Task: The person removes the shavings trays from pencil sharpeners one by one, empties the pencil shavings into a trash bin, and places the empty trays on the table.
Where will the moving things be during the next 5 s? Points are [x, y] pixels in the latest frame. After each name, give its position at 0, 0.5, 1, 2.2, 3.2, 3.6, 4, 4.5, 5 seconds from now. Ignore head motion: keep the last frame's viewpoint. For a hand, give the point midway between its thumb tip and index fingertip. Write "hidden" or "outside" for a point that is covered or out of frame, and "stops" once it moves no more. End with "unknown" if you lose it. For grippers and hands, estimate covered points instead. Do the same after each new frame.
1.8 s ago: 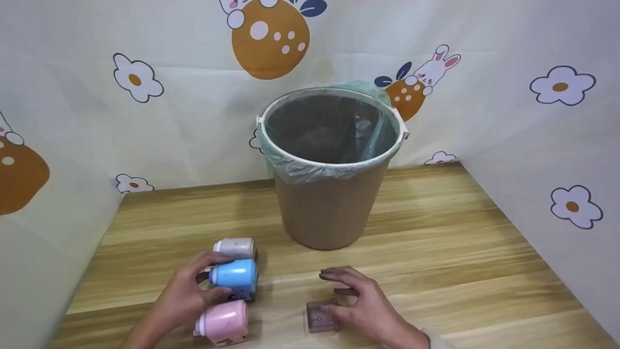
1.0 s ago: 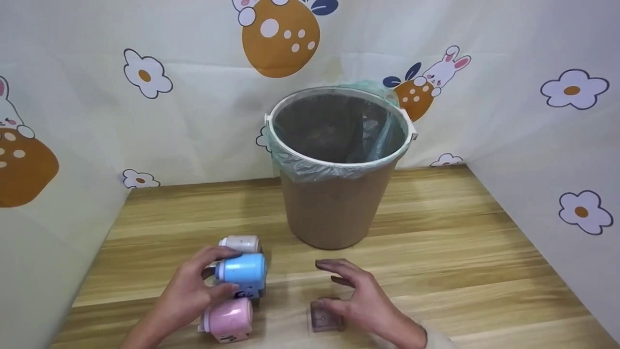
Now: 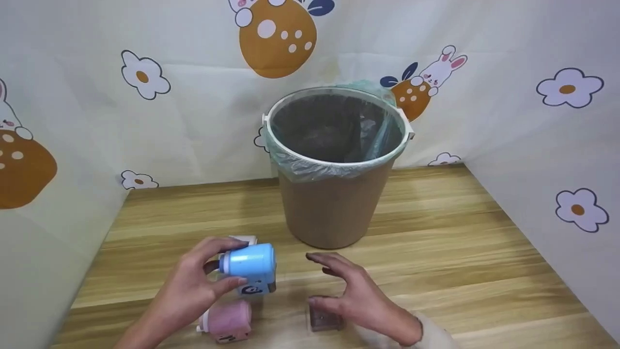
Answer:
blue pencil sharpener: [250, 267] [255, 266] [259, 264] [259, 264] [262, 266] [263, 267] stops
left hand: [243, 267] [248, 267] [252, 264] [252, 266] [257, 266] [259, 268] stops
right hand: [302, 279] [294, 277] [288, 275] [273, 274] [275, 275] [278, 277] [281, 277] [283, 278] [293, 277]

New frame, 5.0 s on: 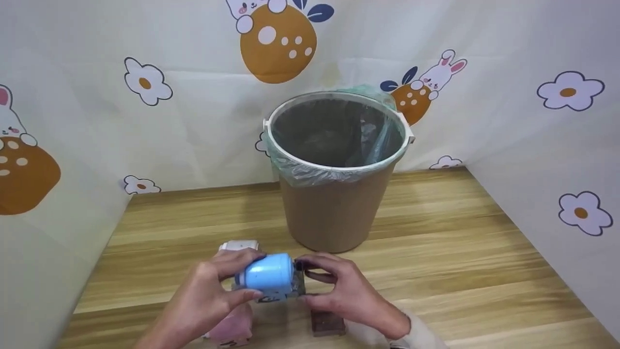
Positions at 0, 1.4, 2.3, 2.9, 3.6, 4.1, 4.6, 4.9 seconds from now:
blue pencil sharpener: [267, 276] [258, 275] [249, 275] [242, 275] [238, 274] stops
clear dark gray shavings tray: [295, 279] [316, 268] [318, 264] [319, 260] [331, 252] [339, 237] [342, 221] [347, 210]
left hand: [262, 276] [253, 275] [244, 274] [234, 276] [230, 274] stops
right hand: [295, 282] [322, 272] [326, 269] [327, 266] [339, 256] [349, 240] [353, 225] [357, 214]

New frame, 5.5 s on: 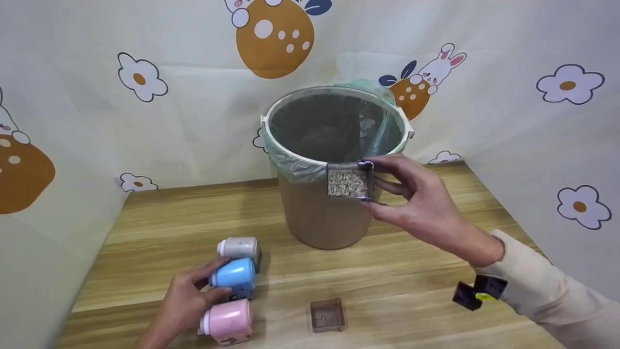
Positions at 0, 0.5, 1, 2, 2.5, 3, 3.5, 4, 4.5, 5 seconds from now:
clear dark gray shavings tray: [350, 181] [354, 158] [365, 138] [358, 127] [349, 123] [348, 123] [344, 114] [337, 114] [348, 119] [346, 126]
right hand: [360, 187] [366, 164] [374, 146] [365, 130] [358, 128] [353, 124] [348, 127] [342, 128] [351, 120] [354, 130]

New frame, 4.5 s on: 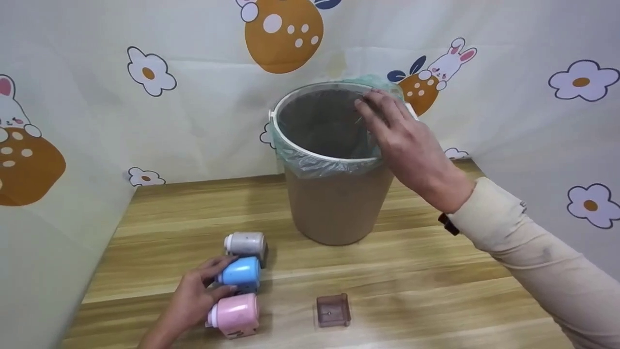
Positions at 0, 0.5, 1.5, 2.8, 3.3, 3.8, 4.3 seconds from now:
clear dark gray shavings tray: [357, 114] [355, 121] [355, 144] [342, 199] [338, 212] [339, 228] [339, 238]
right hand: [360, 115] [363, 125] [364, 147] [351, 205] [347, 217] [346, 233] [345, 242]

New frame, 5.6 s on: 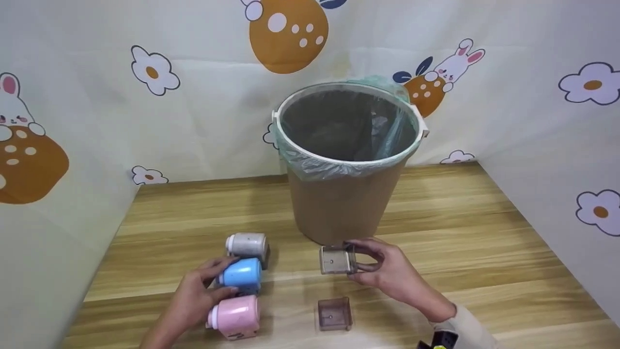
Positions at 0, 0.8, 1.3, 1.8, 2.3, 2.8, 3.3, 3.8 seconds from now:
clear dark gray shavings tray: [337, 259] [336, 269] [335, 273] [333, 278] [331, 280] stops
right hand: [345, 264] [343, 274] [338, 277] [337, 281] [335, 283] [335, 284] [338, 283] [340, 275]

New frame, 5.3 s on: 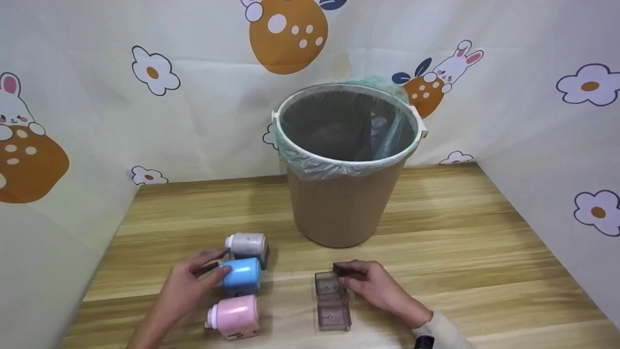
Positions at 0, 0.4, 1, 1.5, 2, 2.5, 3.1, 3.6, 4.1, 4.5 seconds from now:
gray pencil sharpener: [247, 246] [247, 246] [247, 246] [247, 246] [247, 246] [246, 247] [247, 245] [244, 239] [240, 234] [241, 234]
left hand: [227, 263] [228, 258] [232, 249] [238, 243] [244, 243] [245, 244] [244, 243] [241, 235] [237, 228] [237, 229]
right hand: [333, 275] [334, 272] [335, 267] [331, 267] [326, 269] [324, 270] [318, 270] [311, 265] [303, 255] [297, 249]

